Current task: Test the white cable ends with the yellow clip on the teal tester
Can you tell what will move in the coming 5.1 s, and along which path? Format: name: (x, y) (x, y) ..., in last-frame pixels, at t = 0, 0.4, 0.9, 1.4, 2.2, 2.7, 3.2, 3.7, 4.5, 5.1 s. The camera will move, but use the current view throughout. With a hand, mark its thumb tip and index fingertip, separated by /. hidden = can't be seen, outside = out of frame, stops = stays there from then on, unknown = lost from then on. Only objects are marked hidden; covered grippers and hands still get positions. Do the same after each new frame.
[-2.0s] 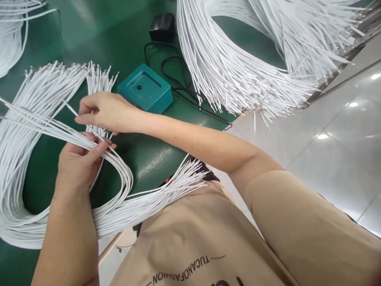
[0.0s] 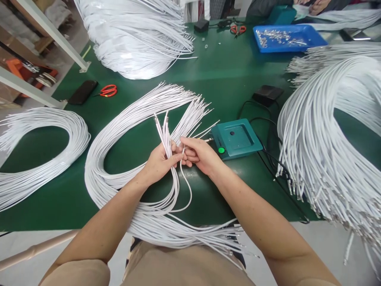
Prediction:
left hand: (185, 155)/(173, 152) (184, 153)/(170, 152) (181, 151)/(170, 149) (179, 150)/(170, 149) (182, 154)/(168, 149) (182, 155)/(168, 148) (182, 156)/(169, 148) (182, 154)/(169, 148) (182, 155)/(178, 136) (181, 155)/(183, 144)
right hand: (180, 136)/(182, 150) (180, 139)/(182, 148) (180, 143)/(178, 145) (183, 148)/(186, 151) (189, 131)/(184, 140) (183, 138)/(180, 136) (180, 143)/(182, 143) (187, 135)/(182, 137) (183, 135)/(178, 146) (181, 149)/(182, 151)

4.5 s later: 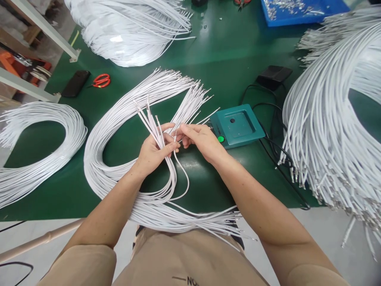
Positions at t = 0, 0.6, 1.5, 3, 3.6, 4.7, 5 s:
left hand: (179, 145)/(174, 125) (178, 146)/(180, 134) (176, 144)/(177, 132) (177, 145)/(176, 131) (184, 142)/(179, 131) (183, 143)/(181, 135) (178, 142)/(175, 131)
right hand: (179, 123)/(175, 136) (178, 138)/(179, 141) (176, 134)/(176, 142) (177, 132)/(176, 135) (198, 130)/(197, 128) (210, 121)/(210, 109) (198, 127)/(196, 122)

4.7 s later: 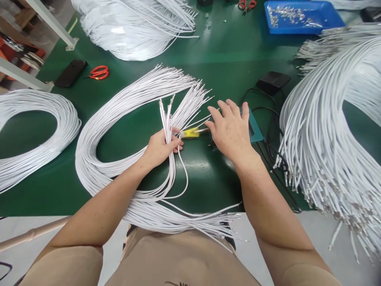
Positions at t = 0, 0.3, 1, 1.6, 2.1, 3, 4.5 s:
right hand: (210, 121)/(211, 108) (198, 126)/(196, 121) (185, 128)/(182, 133) (184, 134)/(181, 139) (181, 137)/(180, 138) (197, 129)/(194, 130) (167, 172)/(176, 171)

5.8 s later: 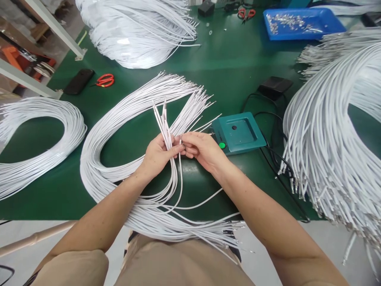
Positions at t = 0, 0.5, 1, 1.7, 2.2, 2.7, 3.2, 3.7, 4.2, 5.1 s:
left hand: (185, 147)/(176, 142) (186, 150)/(175, 147) (184, 147)/(173, 144) (180, 147)/(170, 143) (182, 148)/(175, 136) (183, 149)/(182, 136) (183, 149)/(181, 136) (185, 145)/(181, 136) (184, 146)/(182, 136) (180, 146)/(178, 140)
right hand: (182, 138)/(184, 144) (181, 132)/(184, 145) (184, 133)/(185, 143) (182, 148)/(189, 151) (184, 131)/(185, 137) (183, 140)/(183, 141) (184, 139)/(183, 147) (202, 138)/(199, 139) (202, 134)/(198, 137) (172, 181)/(177, 183)

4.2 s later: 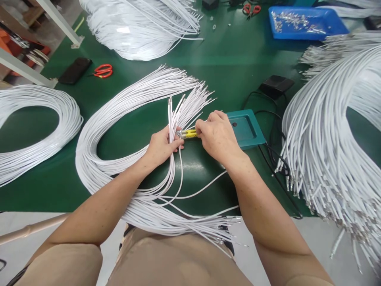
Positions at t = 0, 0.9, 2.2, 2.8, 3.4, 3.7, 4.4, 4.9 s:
left hand: (183, 141)/(181, 131) (180, 141)/(177, 134) (183, 139)/(174, 133) (183, 142)/(171, 137) (181, 139)/(177, 125) (179, 140)/(181, 130) (183, 138)/(182, 130) (184, 140)/(182, 134)
right hand: (202, 130)/(198, 133) (171, 175)/(175, 178) (177, 132)/(180, 135) (181, 124)/(181, 138) (179, 130)/(180, 135) (184, 133)/(182, 138) (201, 132)/(197, 134) (202, 127)/(200, 124)

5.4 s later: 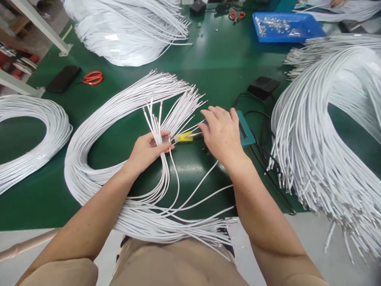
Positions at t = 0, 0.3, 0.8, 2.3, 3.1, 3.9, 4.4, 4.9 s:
bunch of white cables: (164, 160) (163, 165) (166, 168) (160, 174) (159, 173) (163, 167) stops
left hand: (173, 143)/(170, 134) (171, 147)/(166, 134) (177, 152)/(175, 139) (172, 157)/(159, 145) (171, 154)/(175, 133) (175, 149)/(175, 134) (174, 149)/(176, 141) (174, 149)/(174, 150)
right hand: (202, 123)/(201, 113) (155, 202)/(158, 207) (165, 209)/(165, 209) (185, 149)/(176, 146) (173, 141)/(174, 146) (189, 139)/(189, 136) stops

